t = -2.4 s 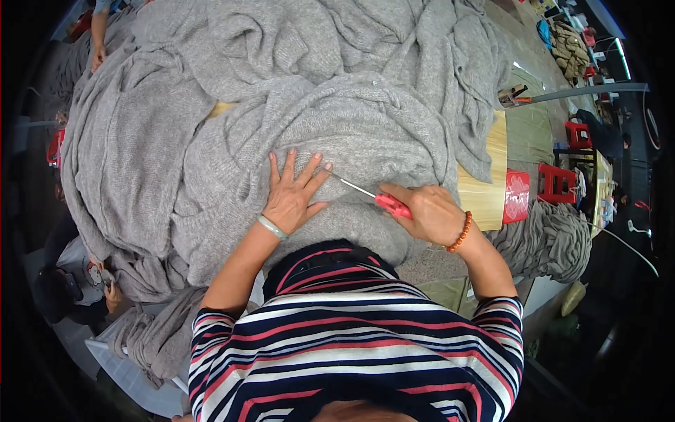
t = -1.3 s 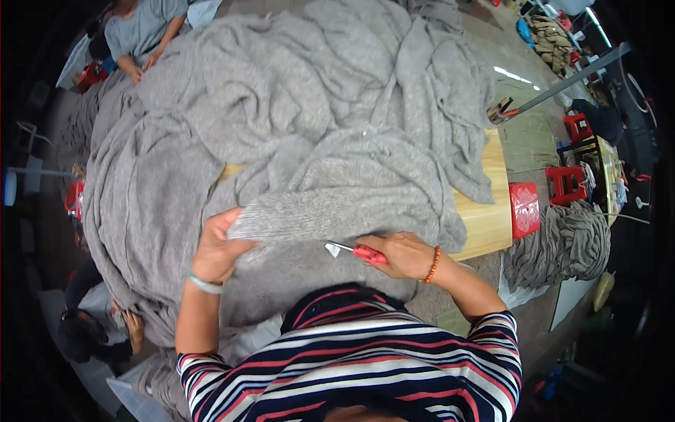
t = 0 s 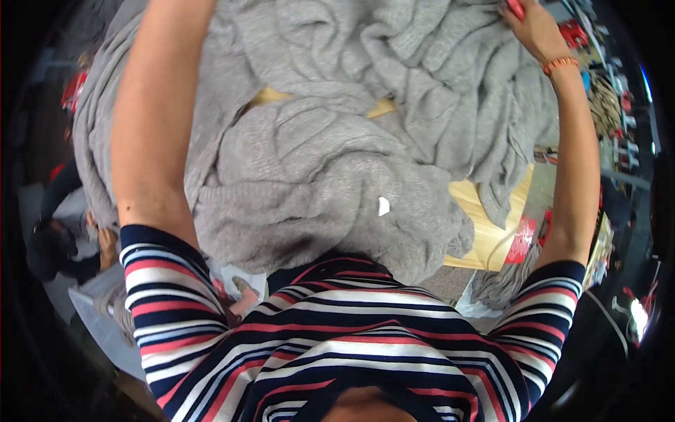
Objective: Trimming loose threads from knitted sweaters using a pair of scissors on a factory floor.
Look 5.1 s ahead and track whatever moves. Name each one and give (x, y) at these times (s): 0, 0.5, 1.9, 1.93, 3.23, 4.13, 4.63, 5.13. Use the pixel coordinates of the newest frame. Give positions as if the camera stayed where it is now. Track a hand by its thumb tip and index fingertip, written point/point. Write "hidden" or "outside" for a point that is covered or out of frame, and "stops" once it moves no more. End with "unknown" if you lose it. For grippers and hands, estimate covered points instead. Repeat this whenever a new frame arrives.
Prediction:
red-handled scissors: (515, 7) (360, 178) (417, 209) (414, 211) (388, 217) (346, 207) (341, 209) (406, 202)
gray knitted sweater: (332, 190) (289, 196) (341, 209) (342, 210) (344, 214) (325, 199) (325, 201) (381, 220)
left hand: outside (224, 218)/(216, 194) (344, 266)/(347, 239) (346, 263)/(346, 233) (332, 202)/(325, 167) (261, 154)/(239, 139) (279, 151)/(265, 130) (257, 156)/(256, 150)
right hand: (498, 12)/outside (371, 203)/(359, 164) (427, 226)/(420, 199) (425, 228)/(417, 202) (397, 229)/(389, 203) (363, 223)/(354, 197) (355, 225)/(347, 199) (410, 223)/(412, 195)

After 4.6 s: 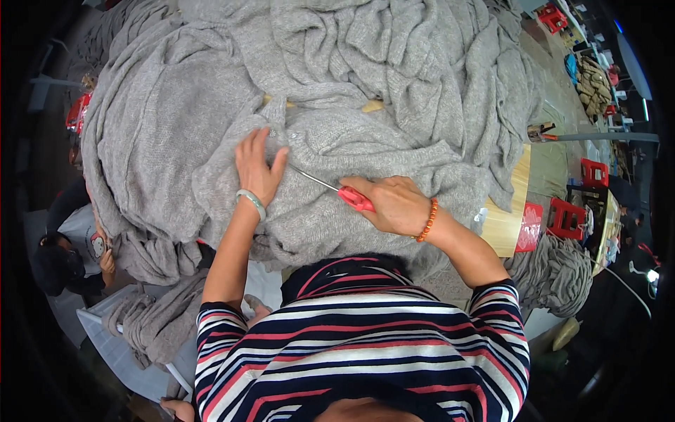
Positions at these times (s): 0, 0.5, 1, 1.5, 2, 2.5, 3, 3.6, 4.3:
red-handled scissors: (343, 193) (407, 184) (435, 191) (503, 192) (431, 220) (454, 223) (388, 183) (415, 241) (411, 242)
gray knitted sweater: (327, 185) (370, 196) (371, 189) (407, 187) (374, 196) (376, 195) (360, 204) (334, 204) (357, 206)
left hand: (280, 146)/(265, 127) (259, 149)/(258, 144) (282, 132)/(281, 123) (263, 77)/(266, 56) (300, 225)/(293, 206) (314, 177)/(309, 160) (318, 210)/(321, 200) (259, 200)/(259, 189) (326, 210)/(317, 185)
right hand: (359, 207)/(349, 184) (413, 204)/(412, 176) (436, 210)/(441, 186) (492, 204)/(504, 180) (443, 234)/(434, 213) (455, 238)/(454, 211) (397, 203)/(385, 176) (422, 260)/(415, 231) (421, 260)/(415, 228)

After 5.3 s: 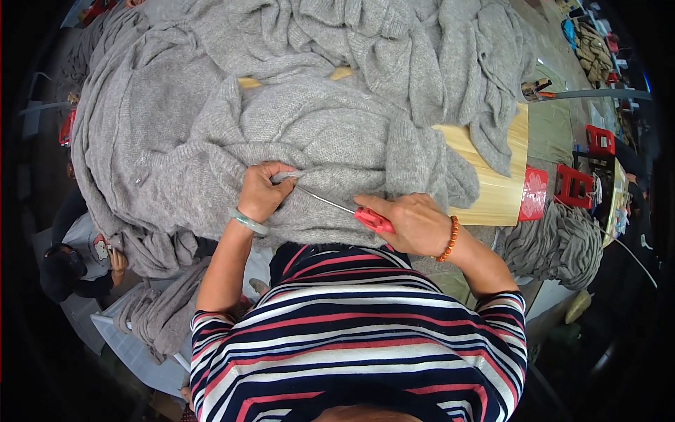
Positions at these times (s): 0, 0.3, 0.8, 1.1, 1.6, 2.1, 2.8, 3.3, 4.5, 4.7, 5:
red-handled scissors: (359, 215) (361, 176) (372, 220) (377, 212) (371, 214) (395, 208) (344, 221) outside (375, 205) (378, 206) (428, 152)
gray knitted sweater: (327, 174) (329, 174) (332, 175) (333, 173) (332, 159) (313, 168) (248, 65) outside hidden hidden hidden
gray knitted sweater: hidden hidden hidden hidden hidden hidden hidden (313, 155) (297, 168) (310, 168) (313, 178)
left hand: (292, 180)/(293, 175) (293, 167)/(297, 164) (257, 155)/(278, 146) (263, 142)/(301, 142) (269, 145)/(285, 150) (285, 241)/(280, 199) unknown
right hand: (379, 229)/(361, 199) (369, 194)/(358, 162) (385, 234)/(370, 206) (387, 228)/(376, 199) (381, 227)/(370, 201) (403, 225)/(394, 197) (363, 233)/(342, 213) outside (382, 233)/(394, 213) (392, 222)/(398, 210) (433, 177)/(433, 165)

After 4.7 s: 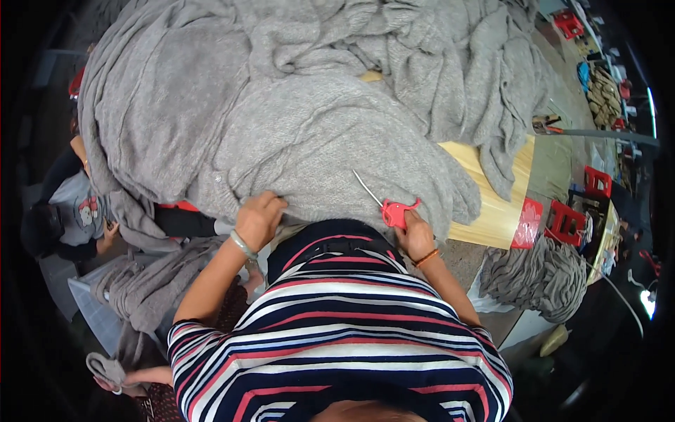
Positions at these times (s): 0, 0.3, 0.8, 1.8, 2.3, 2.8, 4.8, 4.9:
red-handled scissors: (386, 209) (445, 163) (403, 213) (416, 138) (427, 155) (469, 54) (384, 192) (385, 189)
gray knitted sweater: (332, 158) (347, 164) (340, 159) (342, 127) (367, 131) (353, 126) (320, 136) (316, 138)
left hand: (277, 215)/(283, 205) (237, 156)/(238, 149) (187, 107)/(190, 103) (282, 171)/(285, 146) (306, 219)/(305, 200) (279, 172)/(284, 164) (276, 206)/(270, 181) (265, 207)/(255, 183)
right hand: (397, 226)/(405, 215) (446, 187)/(448, 176) (401, 240)/(414, 222) (417, 168)/(426, 155) (429, 182)/(436, 165) (468, 88)/(480, 81) (395, 214)/(390, 198) (397, 210)/(391, 193)

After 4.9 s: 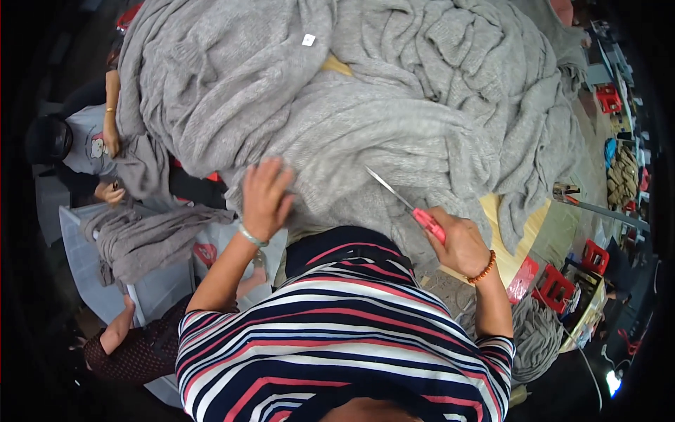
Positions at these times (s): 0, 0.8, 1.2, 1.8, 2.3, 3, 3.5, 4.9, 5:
red-handled scissors: (417, 214) (491, 155) (477, 224) (432, 246) (427, 256) (406, 189) (478, 213) (437, 222) (430, 228)
gray knitted sweater: (364, 148) (372, 149) (409, 160) (407, 161) (405, 163) (407, 166) (415, 173) (409, 156) (413, 156)
left hand: (292, 199)/(290, 172) (331, 196)/(328, 180) (403, 214)/(420, 191) (385, 207)/(403, 191) (383, 205)/(399, 189) (367, 124)/(383, 110) (362, 104)/(366, 105) (391, 182)/(409, 152) (386, 191)/(407, 154)
right hand: (422, 236)/(421, 219) (478, 174)/(485, 160) (473, 235)/(480, 222) (435, 259)/(442, 252) (430, 269)/(436, 261) (399, 206)/(412, 188) (455, 225)/(457, 211) (439, 239)/(447, 236) (440, 240)/(447, 239)

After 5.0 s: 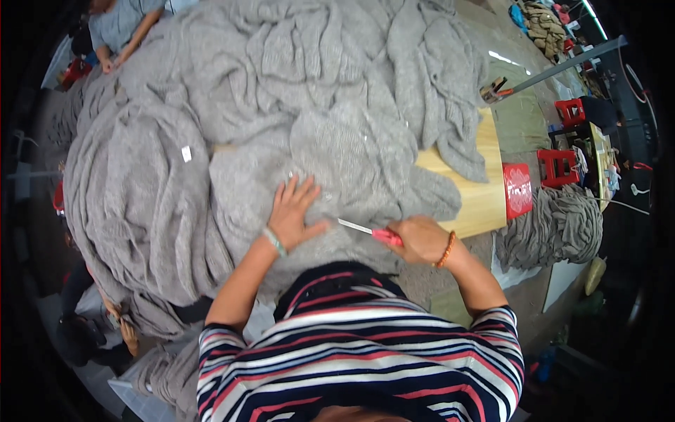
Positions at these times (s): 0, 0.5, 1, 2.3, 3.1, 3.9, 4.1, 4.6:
red-handled scissors: (376, 233) (407, 217) (422, 210) (383, 214) (364, 205) (527, 78) (514, 89) (398, 195)
gray knitted sweater: (322, 185) (315, 191) hidden (282, 88) stops
gray knitted sweater: hidden hidden (315, 211) (289, 221) (280, 219) (316, 203) (327, 195) (324, 205)
left hand: (323, 226)/(318, 185) (285, 194)/(290, 171) unknown
right hand: (390, 239)/(398, 232) (409, 228)/(411, 219) (423, 220)/(424, 208) (384, 229)/(381, 212) (366, 219)/(356, 204) (509, 80)/(513, 68) (499, 95)/(502, 86) (404, 205)/(400, 186)

